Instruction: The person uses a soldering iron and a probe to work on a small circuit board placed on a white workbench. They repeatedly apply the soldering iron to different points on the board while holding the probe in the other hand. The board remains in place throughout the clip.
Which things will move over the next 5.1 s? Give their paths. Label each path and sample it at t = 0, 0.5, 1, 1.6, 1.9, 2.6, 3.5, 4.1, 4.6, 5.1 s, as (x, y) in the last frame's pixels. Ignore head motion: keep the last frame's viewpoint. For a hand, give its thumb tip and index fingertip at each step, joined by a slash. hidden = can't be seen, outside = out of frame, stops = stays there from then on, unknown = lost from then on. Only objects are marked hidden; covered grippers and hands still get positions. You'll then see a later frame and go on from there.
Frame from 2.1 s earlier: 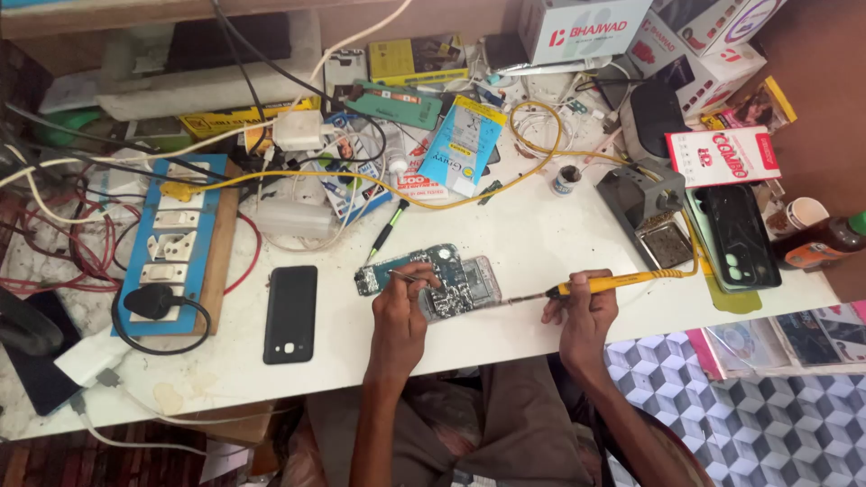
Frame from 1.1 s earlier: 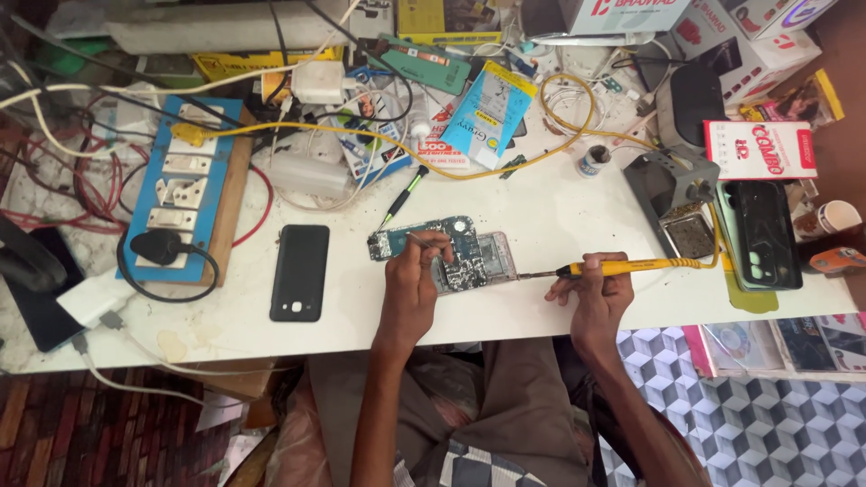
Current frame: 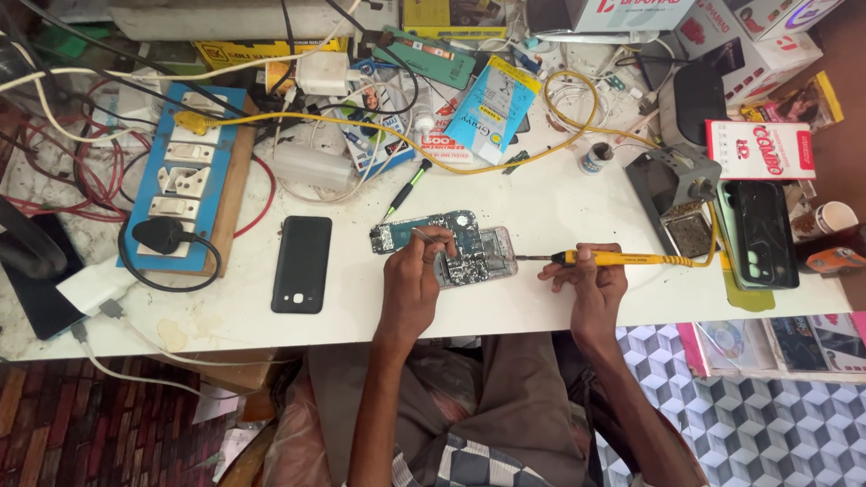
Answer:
yellow soldering iron: (590, 257) (588, 258) (588, 256) (587, 262) (595, 258) (616, 248) (595, 242) (585, 244) stops
right hand: (587, 248)/(579, 252) (584, 248)/(577, 254) (585, 248)/(576, 253) (583, 251)/(580, 259) (590, 247)/(586, 252) (609, 239)/(608, 244) (590, 232)/(576, 239) (582, 235)/(566, 240) (586, 233)/(570, 239) (579, 232)/(563, 240)

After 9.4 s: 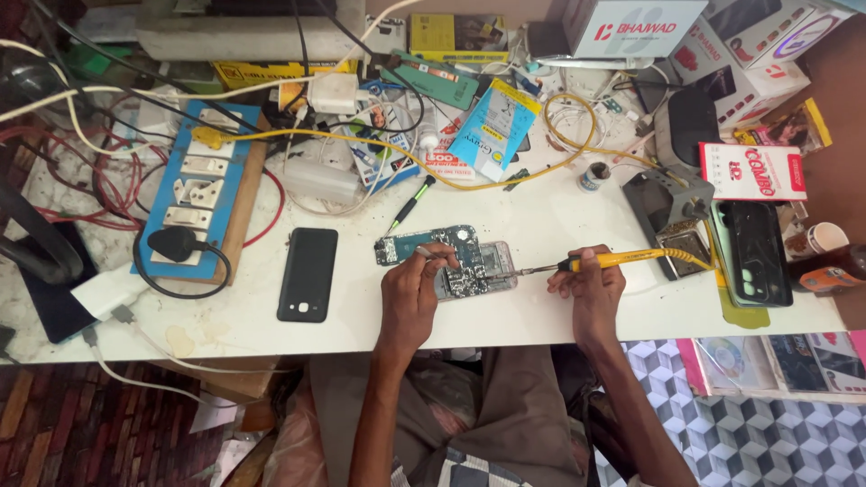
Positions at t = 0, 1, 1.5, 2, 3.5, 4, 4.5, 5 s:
yellow soldering iron: (593, 261) (600, 265) (588, 260) (585, 255) stops
right hand: (589, 251)/(572, 258) (604, 254)/(593, 256) (585, 258)/(581, 247) (584, 242)/(564, 250) (571, 245)/(557, 253) stops

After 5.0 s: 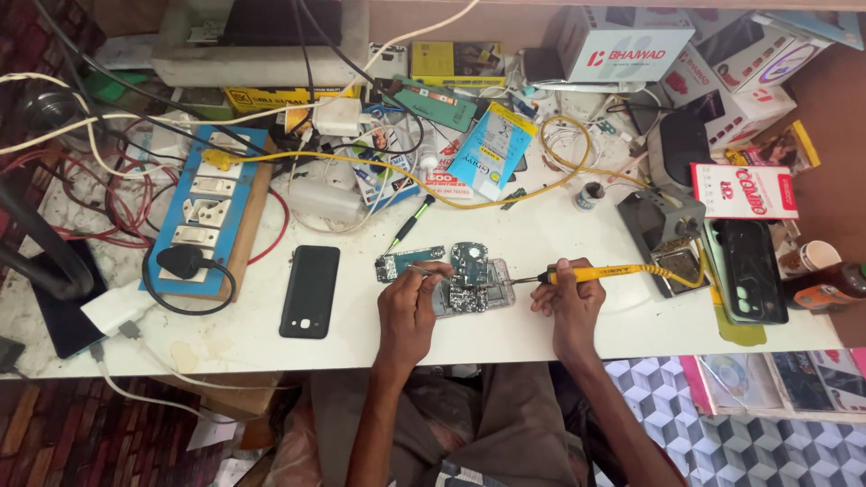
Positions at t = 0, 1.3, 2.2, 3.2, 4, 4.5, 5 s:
thin metal tweezers (probe): (429, 272) (429, 274) (430, 273) (430, 276) (430, 277) (429, 279) (455, 265)
left hand: (435, 271)/(445, 272) (435, 273)/(444, 266) (438, 271)/(446, 266) (437, 273)/(445, 268) (437, 277)/(444, 274) (429, 280)/(441, 278) (447, 276)/(460, 252)

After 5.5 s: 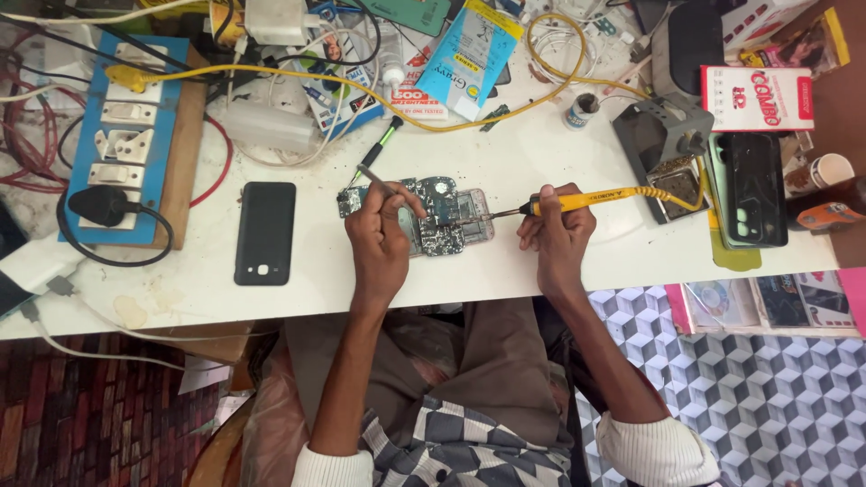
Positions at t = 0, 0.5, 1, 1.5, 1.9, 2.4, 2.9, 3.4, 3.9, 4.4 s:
thin metal tweezers (probe): (387, 189) (374, 208) (373, 206) (386, 210) (374, 204) (372, 210) (357, 232) (388, 228) (396, 233) (378, 214)
left hand: (394, 193)/(410, 200) (381, 215)/(397, 211) (380, 208)/(398, 211) (388, 217)/(406, 209) (377, 202)/(402, 207) (378, 209)/(399, 207) (365, 228)/(377, 219) (389, 234)/(408, 225) (397, 249)/(416, 246) (385, 211)/(406, 212)

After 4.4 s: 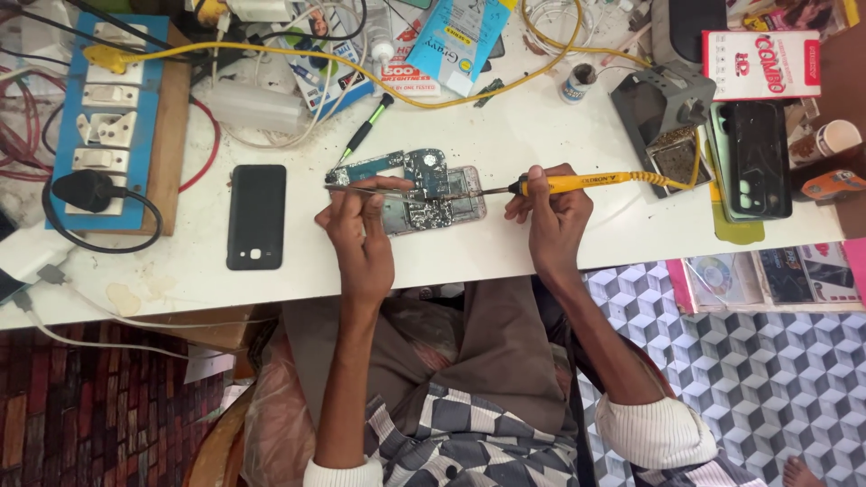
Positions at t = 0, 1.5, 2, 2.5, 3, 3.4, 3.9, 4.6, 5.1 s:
thin metal tweezers (probe): (369, 191) (373, 185) (370, 187) (376, 192) (375, 191) (374, 189) (386, 181) (384, 199) (385, 195)
left hand: (376, 188)/(398, 189) (377, 186)/(390, 173) (372, 186)/(382, 179) (373, 195)/(392, 177) (370, 198)/(384, 182) (363, 195)/(379, 164) (380, 188)/(390, 178) (383, 193)/(390, 197) (389, 191)/(397, 187)

